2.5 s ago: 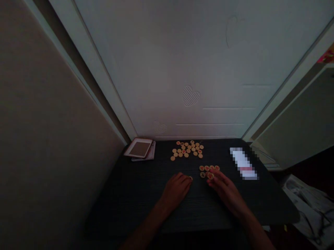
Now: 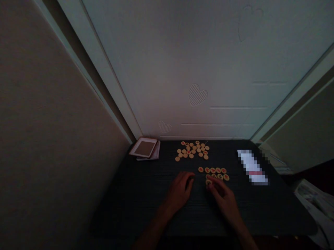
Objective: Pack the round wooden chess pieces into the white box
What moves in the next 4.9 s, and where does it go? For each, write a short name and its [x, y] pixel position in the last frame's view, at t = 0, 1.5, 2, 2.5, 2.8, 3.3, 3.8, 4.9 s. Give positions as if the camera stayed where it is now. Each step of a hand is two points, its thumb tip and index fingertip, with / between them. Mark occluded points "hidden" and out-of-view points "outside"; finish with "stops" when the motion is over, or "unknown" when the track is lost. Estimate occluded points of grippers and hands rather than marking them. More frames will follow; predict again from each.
round wooden chess piece: [208, 183] [202, 177] stops
round wooden chess piece: [177, 158] [177, 158] [177, 158] [177, 158] [177, 159] [177, 158] [179, 164] [197, 168]
left hand: [192, 180]/[196, 176] [200, 177]/[201, 176] [201, 180]/[203, 177] [198, 175]/[199, 172] [179, 161]/[179, 156] [175, 160]/[176, 154] [180, 165]/[180, 160] [197, 167]/[198, 167]
right hand: [208, 185]/[207, 178] [218, 188]/[216, 179] [214, 190]/[209, 178] [219, 188]/[215, 178] [225, 187]/[221, 179] [228, 187]/[223, 180] stops

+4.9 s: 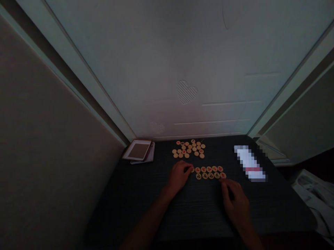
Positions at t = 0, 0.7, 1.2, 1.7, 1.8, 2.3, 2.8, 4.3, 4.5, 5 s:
round wooden chess piece: [178, 142] [178, 142] [178, 142] [187, 164] [190, 170] [194, 181] [191, 183] [193, 177] stops
round wooden chess piece: [183, 143] [183, 143] [183, 143] [183, 143] [183, 143] [183, 143] [183, 143] [183, 144] [178, 143] [171, 145]
left hand: [192, 168]/[194, 167] [178, 143]/[179, 141] [179, 143]/[179, 141] [189, 166]/[186, 164] [192, 172]/[189, 170] [193, 180]/[193, 179] [189, 187]/[193, 184] [180, 151]/[185, 144] [176, 149]/[179, 145] [173, 146]/[172, 142]
right hand: [224, 187]/[220, 183] [216, 189]/[215, 189] [216, 189]/[214, 189] [216, 188]/[214, 189] [216, 188]/[215, 189] [197, 186]/[193, 181] [194, 190]/[190, 186] [205, 187]/[200, 179] stops

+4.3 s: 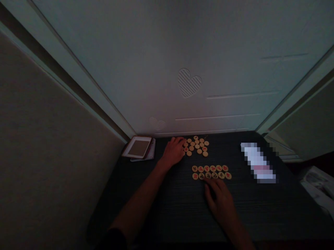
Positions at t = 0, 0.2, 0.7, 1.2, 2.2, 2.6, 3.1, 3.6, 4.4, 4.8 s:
round wooden chess piece: [185, 140] [179, 140] [172, 142] [197, 184] [186, 168] stops
round wooden chess piece: [196, 138] [196, 138] [196, 138] [196, 138] [196, 138] [196, 138] [196, 138] [196, 138] [196, 138] [202, 136]
left hand: [182, 148]/[187, 141] [177, 146]/[181, 142] [174, 142]/[173, 138] [198, 186]/[198, 182] [187, 166]/[189, 166] [189, 167]/[189, 165] [193, 169]/[196, 165] [184, 162]/[187, 160] [181, 162]/[184, 162] [181, 162]/[185, 162]
right hand: [208, 187]/[203, 179] [209, 187]/[204, 179] [209, 186]/[204, 181] [203, 195]/[202, 182] [205, 193]/[201, 186] [205, 193]/[201, 186] [206, 191]/[201, 186] [203, 151]/[199, 147] [212, 140]/[204, 134] [207, 138]/[205, 138]

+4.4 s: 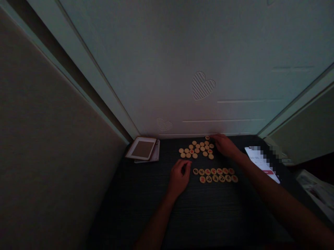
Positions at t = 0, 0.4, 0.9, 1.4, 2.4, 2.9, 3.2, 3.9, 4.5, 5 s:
round wooden chess piece: [207, 138] [210, 138] [219, 160] [224, 178] [194, 179] stops
left hand: [189, 164]/[192, 164] [189, 164]/[193, 165] [190, 164]/[193, 164] [190, 164]/[193, 164] [189, 164]/[193, 164] [190, 164]/[193, 164] [203, 179]/[201, 167] [214, 187]/[209, 167] [212, 183]/[210, 168] [206, 168]/[207, 162]
right hand: [217, 143]/[209, 137] [212, 140]/[209, 140] [219, 163]/[216, 158] [228, 177]/[224, 172] [197, 179]/[193, 177] [205, 196]/[199, 185] [215, 197]/[209, 187] [234, 187]/[233, 179] [235, 187]/[234, 179] [238, 187]/[236, 178]

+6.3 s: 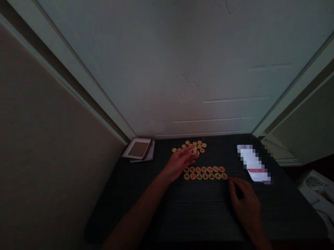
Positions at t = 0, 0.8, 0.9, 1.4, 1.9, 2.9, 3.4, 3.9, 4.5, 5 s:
round wooden chess piece: [194, 151] [180, 176] stops
round wooden chess piece: [184, 151] [184, 151] [184, 151] [184, 151] [184, 151] [184, 150] [175, 162] [180, 166] [182, 165] [180, 169]
left hand: [192, 152]/[194, 148] [181, 174]/[182, 172] [181, 174]/[182, 172] [181, 159]/[183, 154] [182, 155]/[185, 151] [185, 152]/[187, 147] [178, 161]/[177, 159] [178, 166]/[181, 162] [178, 179]/[179, 174] [176, 176]/[178, 173]
right hand: [230, 185]/[229, 179] [227, 185]/[229, 180] [227, 185]/[229, 180] [229, 184]/[230, 180] [231, 183]/[231, 180] [232, 183]/[231, 180] [226, 180]/[226, 174] [188, 171]/[186, 165] [180, 164]/[179, 164] [178, 168]/[178, 168]

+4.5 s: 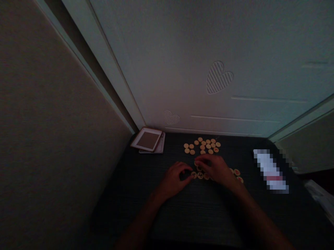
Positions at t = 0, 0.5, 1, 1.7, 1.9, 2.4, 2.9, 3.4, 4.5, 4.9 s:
round wooden chess piece: [216, 149] [216, 149] [216, 149] [219, 153] [220, 154] [236, 161] [236, 163] stops
round wooden chess piece: [211, 151] [211, 151] [211, 151] [211, 151] [211, 151] [211, 151] [211, 151] [211, 151] [205, 161] [201, 171]
left hand: [193, 177]/[194, 172] [190, 174]/[193, 171] [185, 172]/[196, 166] [185, 172]/[196, 165] [185, 170]/[195, 164] [185, 170]/[195, 165] [185, 170]/[196, 166] [185, 171]/[195, 165] [188, 166]/[190, 162] [200, 170]/[199, 167]
right hand: [197, 162]/[194, 162] [191, 165]/[192, 166] [218, 152]/[216, 151] [219, 155]/[218, 154] [221, 156]/[218, 151] [235, 161]/[232, 158] [235, 163]/[234, 162] [238, 160]/[235, 160] [209, 161]/[205, 157] [203, 174]/[199, 167]

